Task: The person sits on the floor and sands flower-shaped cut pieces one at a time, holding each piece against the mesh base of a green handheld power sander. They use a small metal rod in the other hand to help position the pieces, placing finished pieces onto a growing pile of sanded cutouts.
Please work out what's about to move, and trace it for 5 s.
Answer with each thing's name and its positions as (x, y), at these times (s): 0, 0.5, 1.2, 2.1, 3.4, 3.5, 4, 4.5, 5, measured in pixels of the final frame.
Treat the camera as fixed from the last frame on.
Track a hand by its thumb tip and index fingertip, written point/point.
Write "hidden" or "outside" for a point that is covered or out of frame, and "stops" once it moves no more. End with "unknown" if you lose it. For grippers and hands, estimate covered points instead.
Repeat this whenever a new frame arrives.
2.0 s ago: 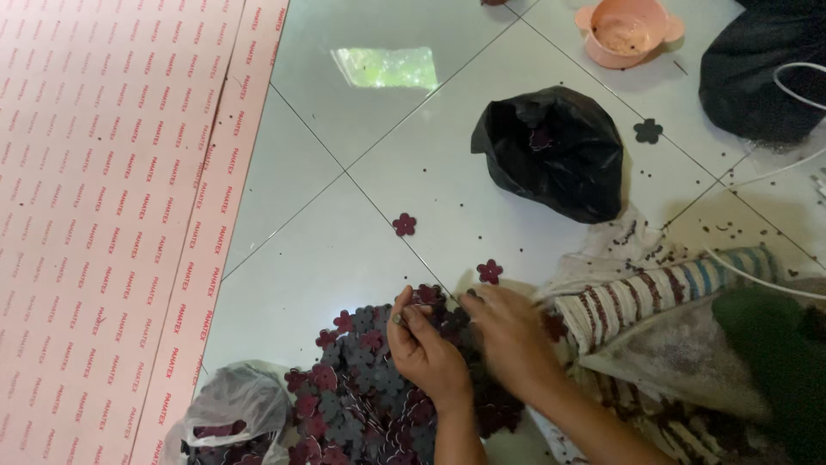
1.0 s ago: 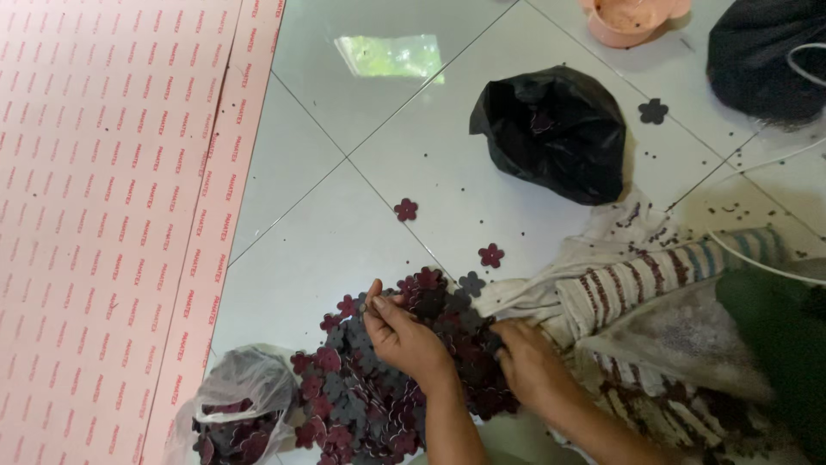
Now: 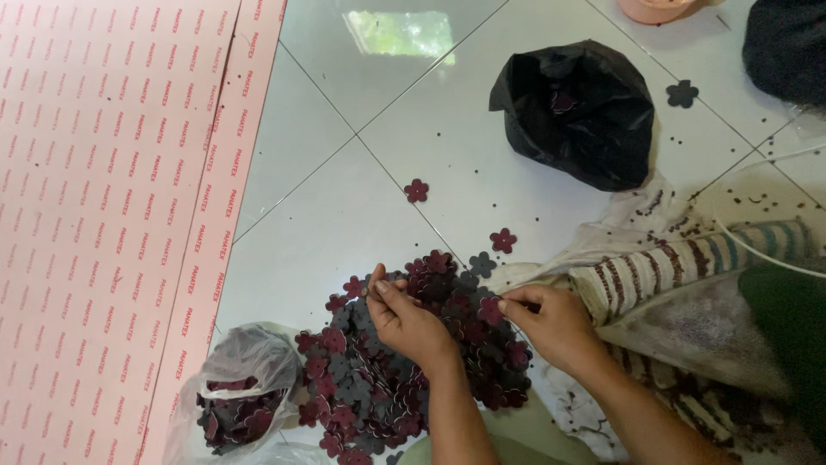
black plastic bag: (577, 114) (577, 114) (611, 155) (625, 210) (663, 176) (656, 187) (686, 170) stops
small metal rod: (377, 289) (382, 285) (392, 277) (401, 271) (428, 266) (427, 266) (388, 282) (380, 293) (380, 293)
left hand: (381, 284)/(383, 264) (385, 280)/(387, 262) (397, 272)/(401, 256) (408, 270)/(413, 254) (432, 260)/(439, 248) (433, 261)/(439, 250) (392, 278)/(392, 260) (388, 287)/(386, 271) (389, 287)/(385, 269)
right hand: (504, 307)/(507, 301) (588, 69)/outside (666, 215)/(628, 175) (615, 184)/(606, 129) (686, 187)/(688, 128) (674, 190)/(688, 142) (501, 242)/(495, 218) (409, 222)/(402, 209) (499, 297)/(492, 270)

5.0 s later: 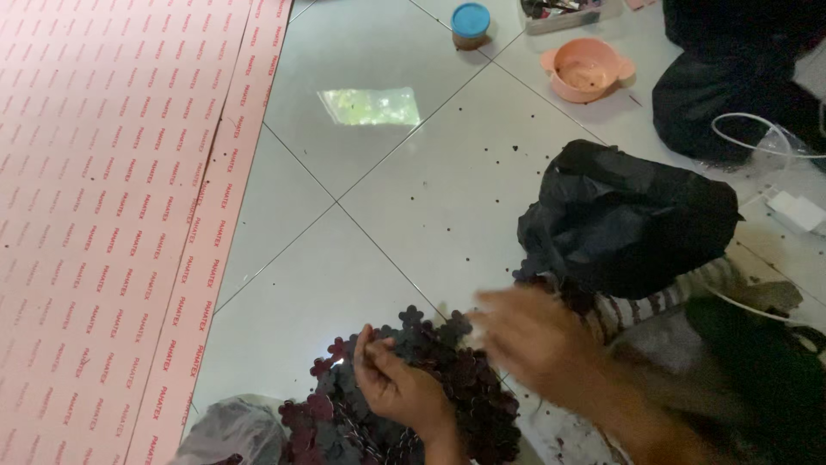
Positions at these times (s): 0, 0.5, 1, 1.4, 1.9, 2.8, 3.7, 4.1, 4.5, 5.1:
black plastic bag: (626, 220) (607, 231) (647, 203) (661, 189) (646, 151) (465, 83) (412, 127) stops
green handheld tool: (761, 368) (761, 368) (761, 368) (761, 368) (761, 368) (761, 368) (761, 368) outside outside outside
small metal rod: (368, 351) (432, 315) (430, 316) (429, 314) (426, 317) (422, 320) (433, 309) (487, 315) (597, 339) (616, 344)
left hand: (376, 344)/(371, 326) (439, 315)/(439, 302) (434, 315)/(434, 301) (434, 314)/(433, 302) (433, 314)/(433, 302) (430, 314)/(429, 302) (445, 312)/(441, 287) (500, 318)/(490, 295) (611, 341)/(601, 316) (627, 344)/(625, 340)
right hand: (481, 343)/(472, 319) (693, 229)/(712, 225) (726, 190)/(726, 184) (734, 101)/(732, 117) (701, 112)/(712, 120) (599, 127)/(595, 138) (673, 329)/(663, 316) (723, 373)/(722, 328) (739, 435)/(816, 349) (750, 437)/(798, 349)

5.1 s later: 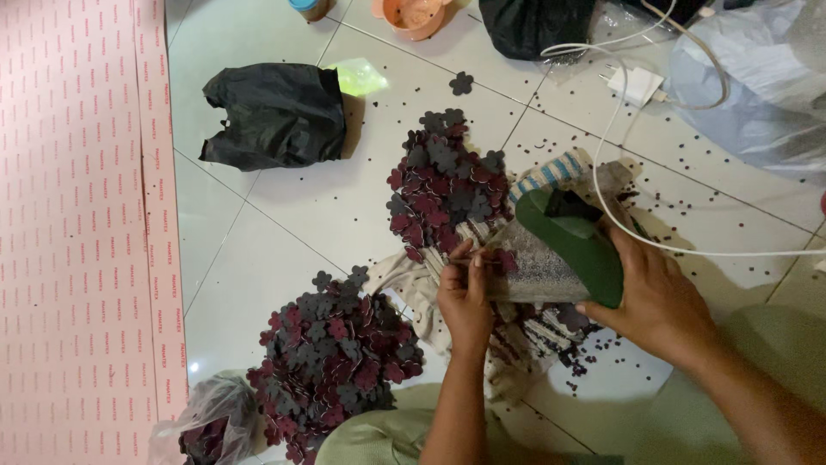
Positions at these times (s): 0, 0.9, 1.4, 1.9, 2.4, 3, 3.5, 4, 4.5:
green handheld tool: (574, 243) (547, 278) (512, 302) (564, 350) (492, 345) (533, 323) (557, 297) (562, 293) (567, 286)
small metal rod: (470, 261) (490, 262) hidden hidden hidden hidden (485, 258) (382, 282) (409, 259)
left hand: (477, 259)/(479, 255) (499, 264)/(495, 248) (508, 273)/(508, 264) (509, 269)/(506, 258) (507, 265)/(506, 247) (499, 258)/(498, 243) (489, 263)/(478, 255) (393, 285)/(380, 283) (416, 262)/(408, 261)
right hand: (583, 311)/(618, 223) (596, 337)/(624, 224) (578, 349)/(598, 251) (576, 355)/(597, 272) (584, 378)/(621, 281) (609, 367)/(623, 264) (610, 345)/(635, 256) stops

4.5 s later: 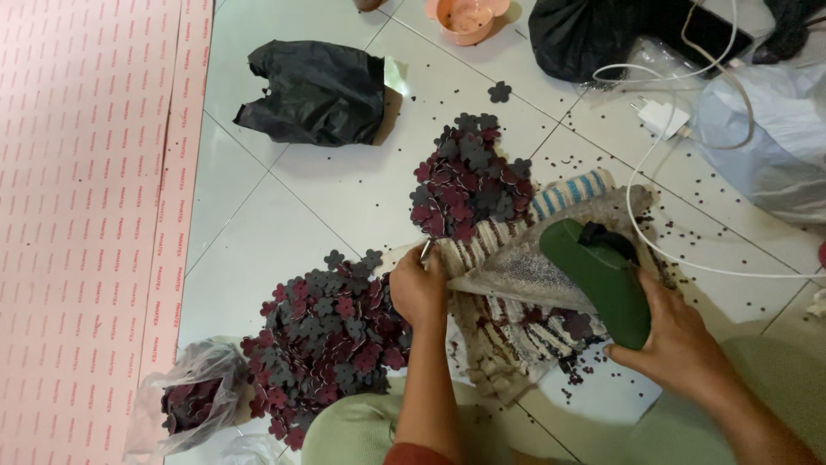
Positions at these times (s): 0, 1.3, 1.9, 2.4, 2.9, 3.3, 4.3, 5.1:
green handheld tool: (599, 279) (595, 277) (594, 277) (615, 267) (565, 285) (666, 301) (588, 295) (602, 274)
small metal rod: (427, 249) (488, 249) (501, 249) hidden hidden hidden hidden (509, 250)
left hand: (435, 252)/(425, 251) (497, 251)/(499, 239) (509, 254)/(510, 238) (529, 258)/(531, 240) (521, 274)/(527, 263) (526, 263)/(531, 246) (514, 255)/(520, 246) (515, 258)/(503, 255)
right hand: (608, 352)/(646, 271) (604, 351)/(642, 269) (606, 353)/(641, 268) (620, 354)/(665, 273) (580, 366)/(619, 277) (589, 363)/(629, 279) (601, 372)/(632, 277) (610, 346)/(644, 262)

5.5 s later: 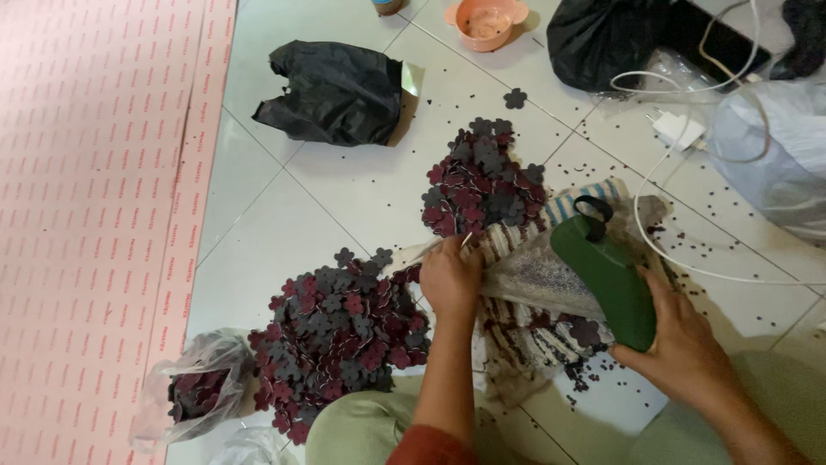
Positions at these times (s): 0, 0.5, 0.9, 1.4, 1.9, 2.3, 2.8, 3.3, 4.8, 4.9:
green handheld tool: (607, 279) (603, 277) (601, 276) (599, 277) (605, 273) (618, 296) (715, 285) (602, 284) (618, 289) (619, 290)
small metal rod: (466, 240) (532, 274) (495, 246) (504, 248) (528, 254) hidden hidden hidden (434, 249) (425, 243)
left hand: (473, 250)/(460, 240) (530, 282)/(526, 271) (503, 251)/(508, 239) (517, 254)/(519, 244) (530, 261)/(533, 252) (537, 268)/(540, 257) (537, 267)/(538, 255) (538, 270)/(539, 261) (445, 260)/(437, 252) (438, 247)/(429, 244)
right hand: (609, 350)/(648, 266) (607, 346)/(645, 265) (607, 349)/(643, 266) (607, 348)/(643, 265) (610, 348)/(650, 263) (594, 369)/(621, 296) (605, 379)/(647, 299) (606, 378)/(654, 292) (618, 359)/(664, 278) (621, 362)/(667, 281)

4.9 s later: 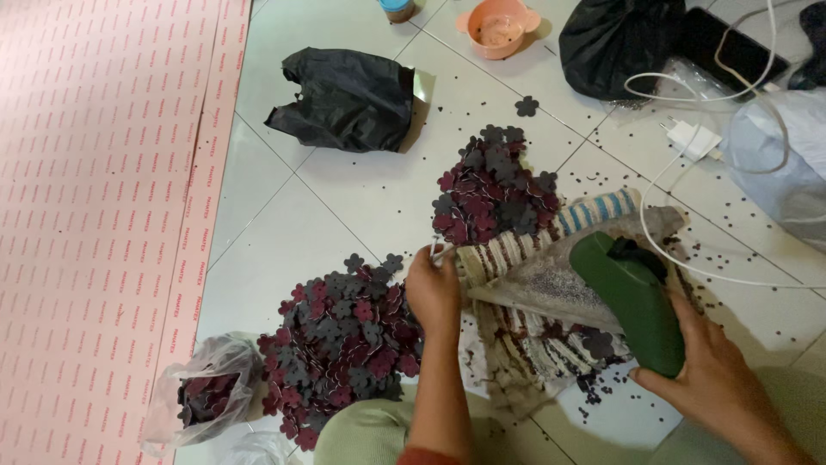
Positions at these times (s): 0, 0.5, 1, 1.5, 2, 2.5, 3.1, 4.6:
green handheld tool: (632, 301) (629, 299) (627, 300) (627, 301) (629, 298) (587, 303) (744, 352) (628, 299)
small metal rod: (436, 251) (474, 239) (506, 262) (512, 257) (536, 264) hidden hidden (534, 262)
left hand: (449, 255)/(439, 252) (479, 252)/(477, 253) (514, 262)/(519, 263) (525, 264)/(528, 257) (539, 275)/(543, 267) (546, 292)/(549, 280) (549, 280)/(552, 263) (534, 275)/(526, 265)
right hand: (635, 374)/(682, 293) (634, 374)/(680, 291) (632, 375)/(676, 292) (631, 377)/(675, 293) (638, 376)/(677, 286) (604, 384)/(647, 308) (606, 388)/(629, 321) (634, 377)/(677, 296)

